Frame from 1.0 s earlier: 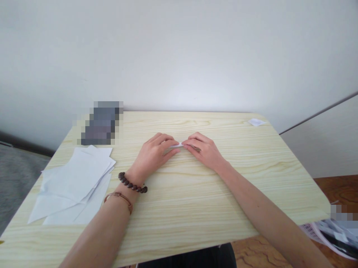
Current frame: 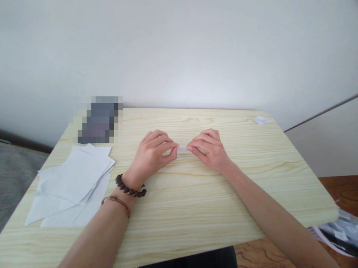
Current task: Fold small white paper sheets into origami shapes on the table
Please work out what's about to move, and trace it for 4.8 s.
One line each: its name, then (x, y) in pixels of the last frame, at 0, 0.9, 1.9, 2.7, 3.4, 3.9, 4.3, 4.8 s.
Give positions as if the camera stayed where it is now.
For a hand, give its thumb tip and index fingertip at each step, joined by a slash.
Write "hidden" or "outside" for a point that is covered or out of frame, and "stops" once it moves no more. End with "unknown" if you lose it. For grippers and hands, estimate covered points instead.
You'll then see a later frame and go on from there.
left hand: (174, 147)/(177, 148) (178, 150)/(181, 151) (173, 146)/(174, 145) (176, 148)/(176, 147) (176, 148)/(179, 148) (179, 149)/(182, 149) stops
right hand: (190, 148)/(190, 150) (190, 150)/(187, 153) (195, 146)/(188, 142) (191, 148)/(191, 147) (189, 152)/(188, 150) (189, 150)/(189, 146) (190, 149)/(186, 146) (188, 150)/(185, 150)

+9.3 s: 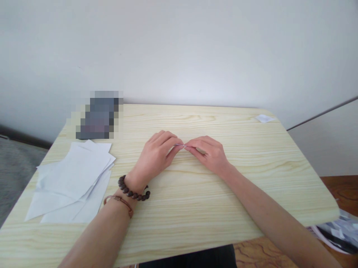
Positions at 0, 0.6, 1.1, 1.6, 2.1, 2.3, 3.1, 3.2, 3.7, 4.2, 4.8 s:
folded white origami paper: (183, 146) (183, 147) (176, 148) (171, 151) (170, 157) (171, 152) (171, 152) (172, 152) (183, 137) (184, 144) (189, 148)
left hand: (182, 148)/(183, 146) (182, 148)/(184, 146) (184, 151)/(186, 149) (186, 150)/(184, 156) (185, 150)/(182, 158) (186, 151)/(183, 157) (185, 151)/(183, 157) (185, 152)/(183, 157) (182, 145)/(177, 134) (183, 146)/(175, 145) (185, 147)/(179, 145)
right hand: (187, 149)/(185, 149) (188, 150)/(186, 149) (189, 151)/(187, 150) (190, 153)/(186, 152) (191, 155)/(183, 155) (189, 155)/(186, 153) (193, 157)/(191, 160) (191, 158)/(190, 161) (201, 142)/(201, 146) (194, 147)/(192, 146) (190, 151)/(189, 150)

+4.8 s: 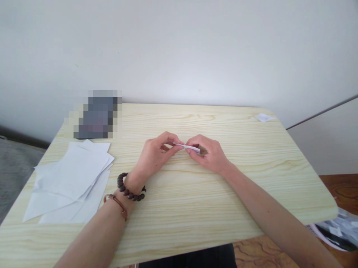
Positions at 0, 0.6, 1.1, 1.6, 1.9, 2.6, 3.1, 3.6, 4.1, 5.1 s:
folded white origami paper: (188, 147) (191, 147) (192, 148) (193, 146) (194, 146) (196, 147) (196, 149) (194, 146) (185, 134) (183, 139)
left hand: (184, 147)/(178, 145) (183, 145)/(180, 145) (182, 147)/(181, 145) (180, 145)/(179, 141) (182, 145)/(179, 145) (185, 149)/(182, 148) (184, 148)/(183, 152) (177, 147)/(178, 149) (171, 138)/(171, 143) (179, 145)/(179, 132)
right hand: (189, 151)/(188, 150) (191, 150)/(185, 148) (191, 149)/(184, 149) (189, 148)/(186, 147) (190, 147)/(186, 147) (189, 148)/(187, 147) (189, 149)/(188, 150) (187, 149)/(186, 144) (198, 135)/(192, 137) (192, 142)/(189, 135)

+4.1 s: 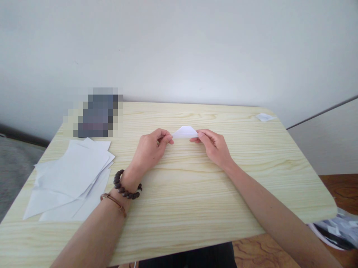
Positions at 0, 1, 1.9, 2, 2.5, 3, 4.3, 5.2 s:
folded white origami paper: (185, 132) (184, 138) (183, 143) (183, 143) (183, 142) (181, 143) (187, 144) (182, 146)
left hand: (171, 137)/(172, 142) (180, 144)/(180, 131) (183, 151)/(186, 136) (183, 151)/(185, 135) (185, 150)/(185, 134) (184, 151)/(182, 138) (183, 152)/(182, 140) (182, 144)/(185, 138)
right hand: (199, 134)/(193, 136) (193, 141)/(190, 134) (186, 154)/(184, 137) (186, 153)/(184, 137) (187, 152)/(185, 136) (187, 153)/(184, 141) (189, 143)/(189, 142) (190, 148)/(186, 141)

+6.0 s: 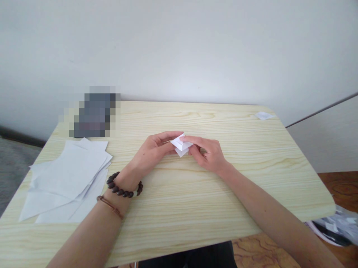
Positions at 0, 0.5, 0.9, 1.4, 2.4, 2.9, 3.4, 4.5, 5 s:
folded white origami paper: (182, 145) (181, 145) (181, 144) (184, 146) (181, 149) (182, 152) (187, 153) (185, 147) (182, 147)
left hand: (181, 143)/(185, 135) (178, 141)/(183, 135) (180, 140)/(183, 136) (182, 144)/(183, 133) (181, 140)/(184, 138) (182, 142)/(183, 141) (184, 149)/(186, 144) (186, 153)/(184, 140) (183, 146)/(188, 137)
right hand: (193, 147)/(181, 141) (193, 147)/(180, 144) (193, 145)/(182, 137) (191, 144)/(191, 144) (193, 148)/(182, 146) (190, 150)/(185, 147) (189, 149)/(187, 148) (191, 144)/(187, 142) (194, 146)/(185, 145)

